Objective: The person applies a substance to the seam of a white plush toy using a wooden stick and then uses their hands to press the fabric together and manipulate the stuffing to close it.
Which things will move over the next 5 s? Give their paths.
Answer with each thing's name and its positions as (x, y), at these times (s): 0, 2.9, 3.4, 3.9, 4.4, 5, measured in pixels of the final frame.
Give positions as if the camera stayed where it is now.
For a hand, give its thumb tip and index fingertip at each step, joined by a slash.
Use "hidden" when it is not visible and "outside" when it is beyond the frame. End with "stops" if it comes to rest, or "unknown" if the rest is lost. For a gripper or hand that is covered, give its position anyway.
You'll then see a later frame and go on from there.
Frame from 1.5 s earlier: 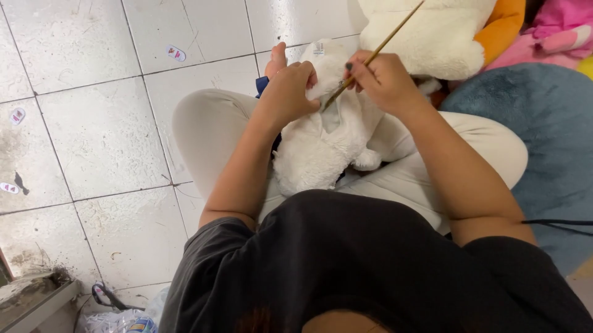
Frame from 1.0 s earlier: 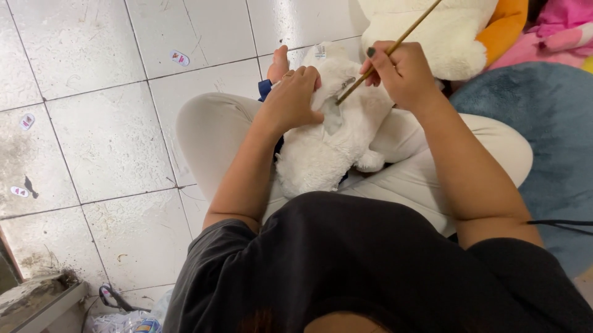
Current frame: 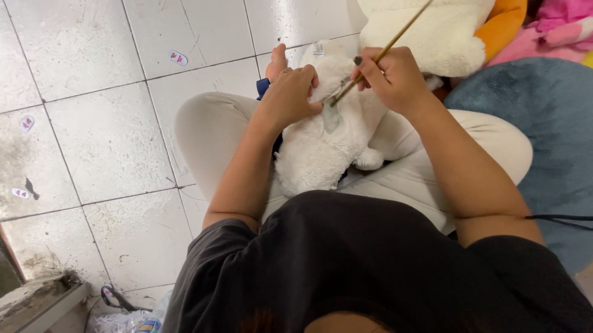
thin wooden stick: (383, 53) (347, 75) (344, 76) (371, 88) (349, 83) (364, 77)
white plush toy with blue strap: (328, 125) (342, 120) (344, 126) (334, 119) (329, 129) (327, 117)
left hand: (314, 104)/(310, 93) (355, 81)/(344, 95) (359, 75)/(350, 86) (370, 96)/(361, 104) (337, 101)/(335, 107) (313, 90)/(308, 83)

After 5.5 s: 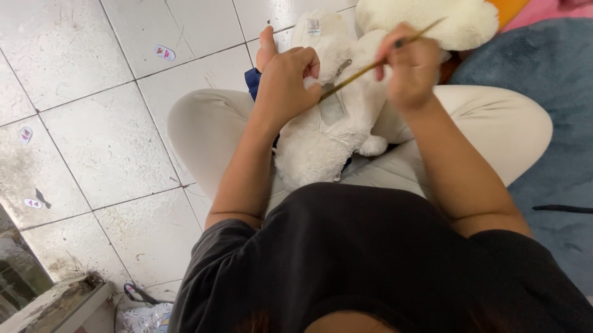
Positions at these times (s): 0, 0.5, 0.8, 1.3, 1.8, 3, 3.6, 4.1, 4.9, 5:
thin wooden stick: (380, 61) (378, 70) (340, 74) (342, 70) (370, 58) (337, 73) (366, 38) (337, 58) (374, 39) (340, 63)
left hand: (308, 83)/(308, 82) (310, 77)/(303, 72) (311, 74)/(303, 73) (310, 73)/(306, 72) (301, 60)/(310, 55) (319, 63)/(309, 55) stops
right hand: (395, 42)/(372, 62) (384, 58)/(366, 76) (345, 63)/(336, 79) (337, 56)/(338, 72) (367, 46)/(357, 59) (338, 55)/(333, 72) (348, 50)/(344, 69) (328, 64)/(325, 76) (354, 44)/(345, 67) (331, 65)/(331, 81)

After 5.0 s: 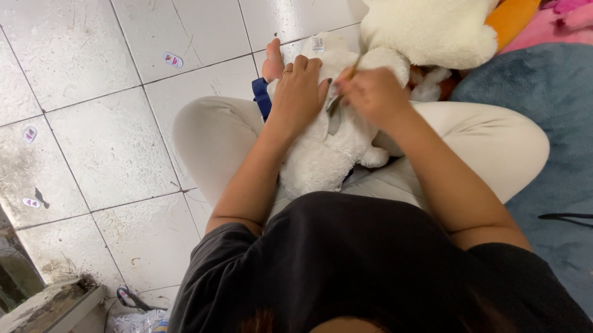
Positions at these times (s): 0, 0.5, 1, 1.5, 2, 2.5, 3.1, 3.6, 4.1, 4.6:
thin wooden stick: (347, 80) (345, 85) (343, 88) (335, 88) (336, 89) (344, 78) (332, 95) (323, 95) (323, 95) (338, 143)
white plush toy with blue strap: (331, 120) (331, 121) (333, 124) (331, 122) (330, 122) (330, 123) (330, 123) (330, 123) (332, 122) (343, 127)
wad of white stuffing: (429, 85) (429, 85) (429, 85) (429, 85) (429, 85) (429, 85) (429, 85) (429, 85) (429, 85) (444, 87)
left hand: (328, 80)/(317, 71) (326, 84)/(317, 72) (329, 109)/(330, 74) (317, 107)/(327, 84) (314, 108)/(326, 84) (314, 109)/(325, 84) (314, 108)/(326, 83) (314, 105)/(325, 83) (316, 107)/(324, 83) (427, 95)/(454, 90)
right hand: (338, 81)/(337, 96) (336, 86)/(335, 99) (334, 89)/(340, 101) (332, 94)/(337, 109) (331, 90)/(329, 100) (335, 85)/(331, 96) (325, 93)/(329, 107) (319, 95)/(336, 108) (317, 100)/(331, 112) (342, 141)/(334, 151)

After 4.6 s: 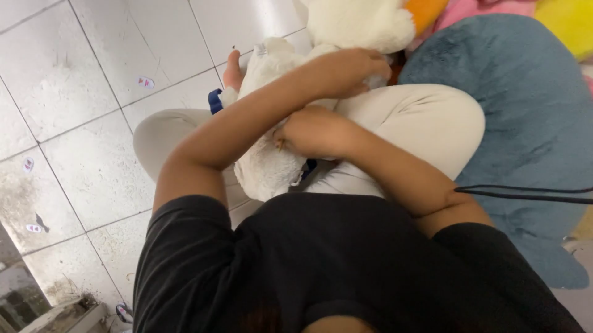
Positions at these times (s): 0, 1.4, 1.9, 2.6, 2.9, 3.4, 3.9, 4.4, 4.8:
thin wooden stick: (280, 142) (293, 180) stops
wad of white stuffing: (375, 79) (351, 73) (280, 52) (289, 81) (281, 92) (265, 98) (247, 98) (236, 79) (257, 83)
small tuft of white stuffing: hidden hidden (385, 64) (355, 68) (371, 86) stops
left hand: (362, 89)/(385, 80) (351, 69)/(343, 58) (275, 54)/(241, 57) (280, 85)/(239, 58) (267, 73)/(271, 61) (280, 101)/(277, 94) (257, 93)/(254, 86) (243, 74)/(236, 69) (262, 84)/(251, 73)
right hand: (284, 140)/(280, 151) (366, 70)/(358, 58) (398, 71)/(387, 55) (352, 80)/(348, 67) (282, 91)/(284, 80) (285, 100)/(282, 98) (298, 84)/(298, 88) (297, 116)/(292, 117) (300, 104)/(288, 106)

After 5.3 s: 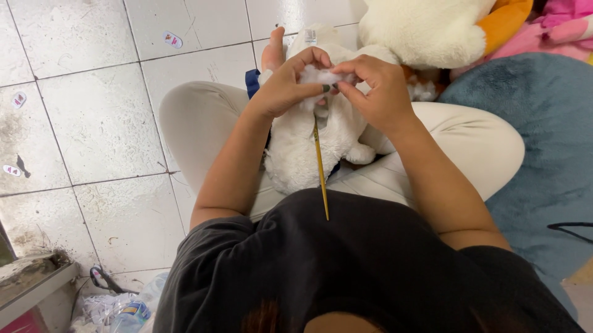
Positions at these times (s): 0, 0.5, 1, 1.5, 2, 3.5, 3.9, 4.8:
wad of white stuffing: (317, 80) (311, 82) (279, 58) (267, 51) (300, 70) (256, 51) (261, 52) (319, 76)
left hand: (329, 88)/(329, 70) (327, 88)/(326, 81) (293, 61)/(285, 54) (267, 40)/(260, 34) (314, 79)/(317, 63) (258, 45)/(248, 29) (263, 46)/(255, 31) (314, 66)/(324, 56)
right hand: (338, 82)/(334, 74) (333, 91)/(334, 88) (345, 87)/(341, 89) (327, 103)/(319, 100) (333, 87)/(331, 66) (333, 99)/(331, 97) (337, 103)/(327, 104) (318, 90)/(318, 86)

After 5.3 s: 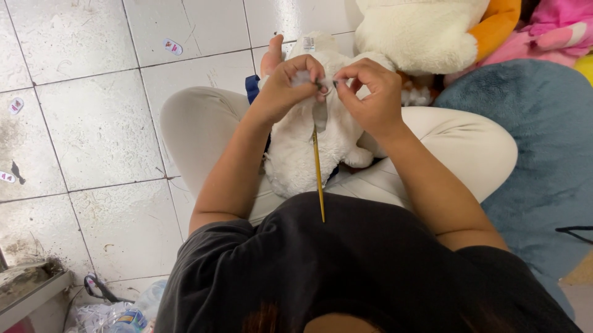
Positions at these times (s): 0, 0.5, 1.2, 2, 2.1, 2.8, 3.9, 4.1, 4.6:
wad of white stuffing: (305, 79) (274, 64) (310, 82) (295, 74) (282, 65) (280, 67) (311, 82) (317, 89) (313, 97)
left hand: (319, 88)/(312, 84) (278, 53)/(272, 45) (313, 66)/(316, 61) (312, 84)/(309, 56) (298, 75)/(295, 57) (306, 64)/(309, 75) (307, 56)/(313, 49) (318, 64)/(329, 58) (309, 61)/(332, 54)
right hand: (340, 80)/(337, 81) (323, 106)/(326, 106) (313, 101)/(316, 85) (345, 80)/(343, 81) (351, 76)/(349, 77) (330, 95)/(331, 93) (327, 94)/(319, 81) (319, 95)/(319, 85) (308, 109)/(316, 92)

